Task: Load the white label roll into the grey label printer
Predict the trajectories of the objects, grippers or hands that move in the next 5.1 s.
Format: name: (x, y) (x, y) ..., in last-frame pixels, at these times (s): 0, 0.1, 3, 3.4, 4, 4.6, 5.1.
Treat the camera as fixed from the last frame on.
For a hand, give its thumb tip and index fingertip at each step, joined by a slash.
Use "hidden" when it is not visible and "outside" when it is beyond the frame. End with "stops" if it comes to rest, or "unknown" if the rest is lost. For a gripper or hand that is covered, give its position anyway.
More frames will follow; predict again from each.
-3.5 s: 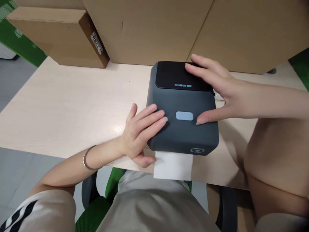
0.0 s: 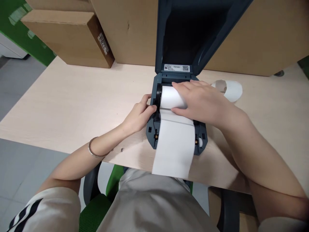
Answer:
wide white label roll: (176, 97) (176, 97) (210, 91) stops
small white paper roll: (227, 91) (227, 91) hidden (227, 69) (171, 93) (173, 109) (171, 106)

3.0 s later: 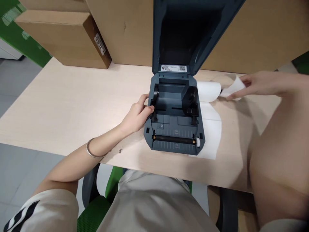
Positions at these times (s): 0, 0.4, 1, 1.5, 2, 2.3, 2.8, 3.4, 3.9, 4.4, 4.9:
grey label printer lid: (187, 32) (187, 32) (187, 32) (187, 32) (187, 32) (187, 32) (187, 32) (187, 32) (187, 32) (187, 32) (193, 28)
small white paper roll: hidden (223, 69) (169, 93) (171, 109) (169, 106) (168, 105) (168, 105) (170, 106) stops
left hand: (152, 107)/(155, 100) (152, 107)/(155, 99) (152, 107)/(154, 100) (152, 107)/(155, 98) (153, 107)/(155, 99) (152, 107)/(155, 99) (152, 107)/(155, 98) (159, 105)/(155, 105) (157, 138)/(165, 114) (170, 161)/(176, 170) (167, 163)/(165, 178)

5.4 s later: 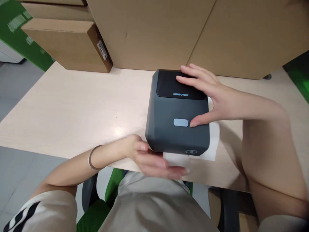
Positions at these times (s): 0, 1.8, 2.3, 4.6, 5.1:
grey label printer lid: (180, 111) (195, 23) (190, 29) stops
wide white label roll: (205, 94) (205, 94) (205, 94) (205, 94) (221, 90)
left hand: (168, 157)/(181, 153) (166, 162)/(173, 188) (159, 182)/(164, 174) (157, 116)/(152, 115) (157, 115)/(152, 115)
right hand: (187, 123)/(174, 78) (211, 66)/outside (199, 64)/(214, 33) (221, 90)/(214, 92) unknown

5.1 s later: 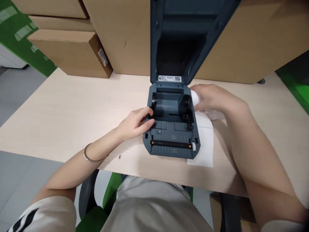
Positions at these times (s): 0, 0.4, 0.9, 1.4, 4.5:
grey label printer lid: (183, 39) (183, 39) (183, 39) (183, 39) (179, 114)
wide white label roll: (214, 96) (231, 93) (167, 99) (169, 105) hidden

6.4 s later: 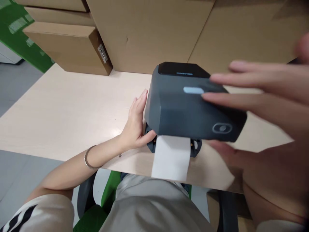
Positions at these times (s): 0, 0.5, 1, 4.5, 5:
grey label printer lid: (191, 100) (204, 36) (184, 44) stops
small white paper roll: hidden (213, 107) hidden (194, 96) (168, 108)
left hand: (156, 136)/(145, 96) (157, 127)/(162, 107) (153, 125)/(159, 111) (155, 119)/(154, 117) (155, 119)/(154, 118)
right hand: (207, 147)/(197, 107) (240, 46)/(238, 33) unknown

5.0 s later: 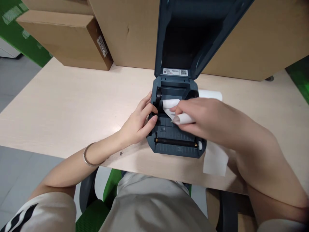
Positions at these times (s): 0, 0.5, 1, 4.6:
grey label printer lid: (192, 35) (192, 35) (192, 35) (183, 112)
left hand: (157, 117)/(157, 116) (157, 117)/(157, 115) (158, 117)/(156, 116) (170, 148)/(180, 157)
right hand: (180, 119)/(178, 119) (174, 108)/(182, 133) (180, 138)/(170, 147) (188, 141)/(174, 87)

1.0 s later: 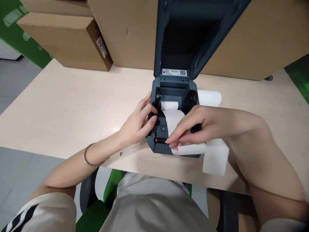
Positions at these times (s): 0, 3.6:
grey label printer lid: (191, 35) (182, 112)
left hand: (157, 117)/(156, 116) (169, 148)/(179, 157)
right hand: (180, 138)/(169, 147) (188, 141)/(173, 87)

